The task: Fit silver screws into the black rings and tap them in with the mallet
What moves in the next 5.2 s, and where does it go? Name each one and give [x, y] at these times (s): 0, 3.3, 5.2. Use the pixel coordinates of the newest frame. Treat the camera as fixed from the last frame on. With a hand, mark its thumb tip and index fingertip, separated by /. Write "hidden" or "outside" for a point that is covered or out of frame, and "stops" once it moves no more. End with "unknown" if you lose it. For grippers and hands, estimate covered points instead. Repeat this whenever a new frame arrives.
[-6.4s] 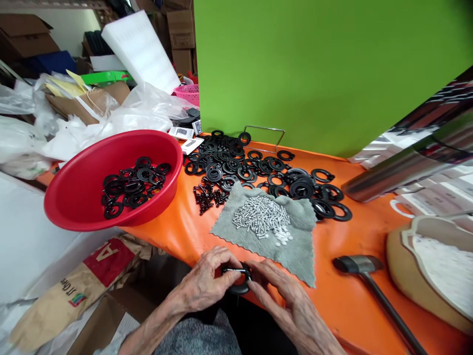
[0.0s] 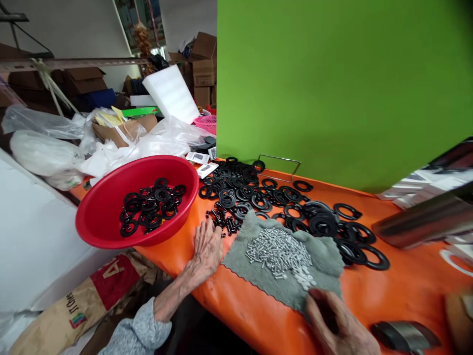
left hand: [219, 240]/[223, 237] [264, 329]/[269, 306] [257, 311]/[263, 320]

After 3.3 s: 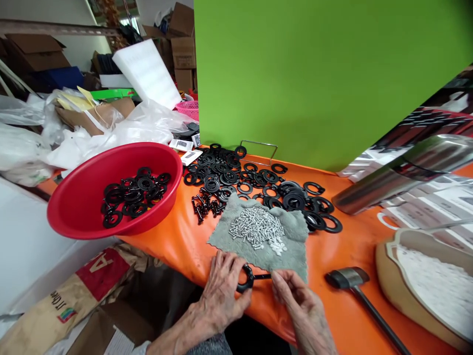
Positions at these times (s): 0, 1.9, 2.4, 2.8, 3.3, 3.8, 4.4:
left hand: [245, 290]/[249, 271] [239, 276]/[244, 283] [238, 276]/[244, 282] [237, 277]/[244, 283] [237, 276]/[245, 283] [239, 272]/[243, 279] [245, 271]/[242, 281]

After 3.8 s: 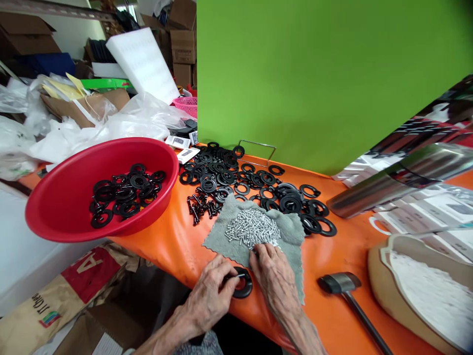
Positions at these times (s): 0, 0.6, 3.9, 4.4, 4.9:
black plastic ring: [241, 282] [243, 282] [238, 275] [222, 255] [125, 191]
left hand: [234, 276]/[239, 284] [242, 277]/[238, 286] [242, 280]/[248, 278] [229, 259]/[233, 252] [146, 188]/[143, 181]
right hand: [254, 250]/[251, 256] [266, 264]/[259, 260] unknown

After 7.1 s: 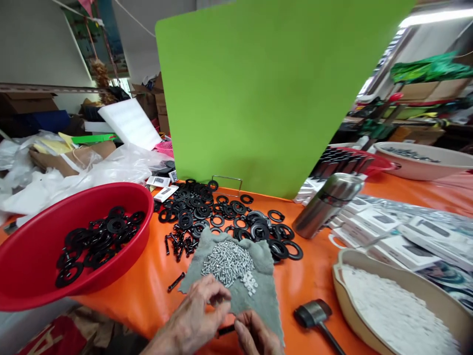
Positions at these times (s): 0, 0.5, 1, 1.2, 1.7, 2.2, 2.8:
black plastic ring: hidden [262, 231] [213, 313] [208, 317] [217, 330] [213, 329] [214, 326]
black plastic pin: [226, 329] [234, 327] [242, 325] [244, 324] [244, 322] [227, 321] [227, 312]
left hand: [227, 298]/[232, 301] [254, 228]/[259, 229] [199, 332]/[213, 327] [209, 335]/[207, 312] [221, 353]/[226, 312] [213, 350]/[223, 314] [218, 348]/[216, 314]

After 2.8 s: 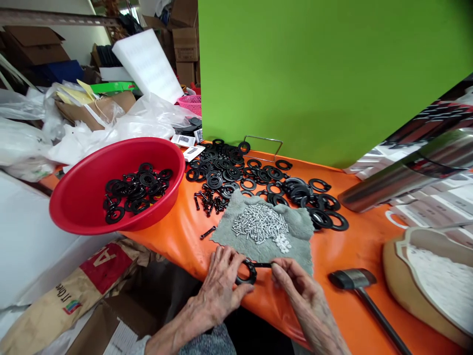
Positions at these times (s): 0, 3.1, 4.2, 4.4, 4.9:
black plastic ring: [245, 272] [255, 281] [255, 295] [254, 298] [246, 293]
left hand: [249, 288]/[248, 263] [251, 275]/[252, 283] [246, 292]/[257, 301] [245, 295]/[257, 304] [239, 292]/[245, 296]

